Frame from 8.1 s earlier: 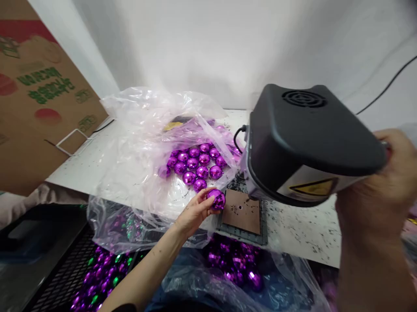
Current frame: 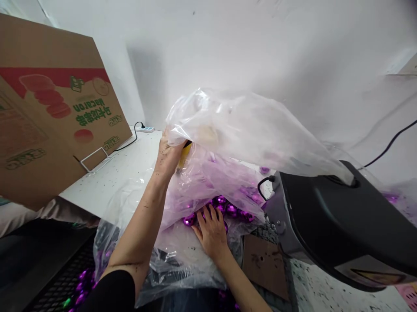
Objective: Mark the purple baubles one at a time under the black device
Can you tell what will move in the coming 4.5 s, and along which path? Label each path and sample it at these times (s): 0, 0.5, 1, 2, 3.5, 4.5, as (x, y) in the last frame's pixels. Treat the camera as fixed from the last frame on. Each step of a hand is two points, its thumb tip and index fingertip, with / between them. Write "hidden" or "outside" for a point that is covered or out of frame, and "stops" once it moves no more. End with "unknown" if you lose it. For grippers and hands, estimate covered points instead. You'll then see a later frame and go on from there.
shiny purple bauble: hidden hidden hidden hidden (251, 258) (268, 258)
clear plastic bag of purple baubles: (208, 178) (201, 184) (199, 188) (193, 200) stops
yellow and black tool: (187, 151) hidden hidden (190, 139) stops
right hand: (193, 225)/(198, 211) (194, 224)/(198, 213) (196, 223)/(199, 215) (251, 308)/(244, 291) outside/(290, 300) (297, 311)/(286, 293)

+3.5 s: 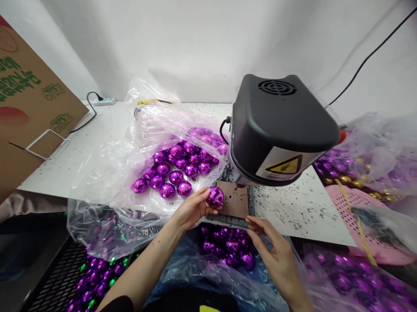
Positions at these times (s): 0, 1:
shiny purple bauble: (216, 198) (233, 196)
left hand: (212, 190)/(215, 191) (238, 199)/(233, 186)

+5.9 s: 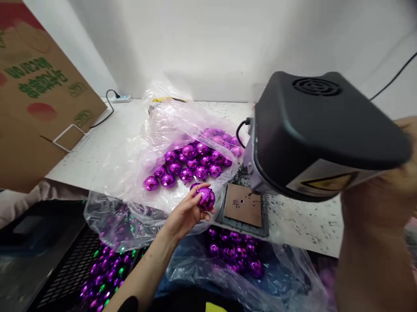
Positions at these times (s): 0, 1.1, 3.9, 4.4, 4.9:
shiny purple bauble: (206, 198) (245, 201) hidden hidden hidden
shiny purple bauble: (195, 187) (195, 187) (195, 187) (199, 189) (223, 200)
left hand: (201, 191)/(209, 184) (252, 204)/(249, 195) (247, 262)/(259, 247) (200, 197)/(208, 188) (229, 200)/(227, 191)
right hand: (369, 123)/(352, 139) (392, 120)/(358, 144) unknown

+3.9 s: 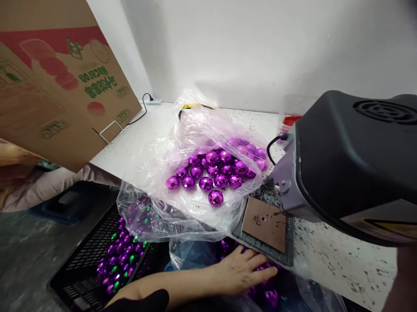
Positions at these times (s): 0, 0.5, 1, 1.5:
shiny purple bauble: (216, 198) (218, 196) (245, 214) (261, 212)
left hand: (261, 286)/(278, 273) (218, 204)/(227, 197) (251, 215)/(248, 205) (261, 211)/(262, 202)

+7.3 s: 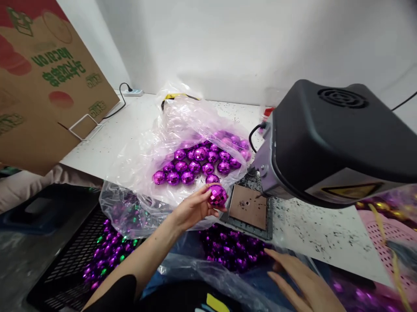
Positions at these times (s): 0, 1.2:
shiny purple bauble: (217, 197) (251, 201)
left hand: (212, 191)/(218, 186) (256, 208)/(255, 192)
right hand: (271, 270)/(263, 248) outside

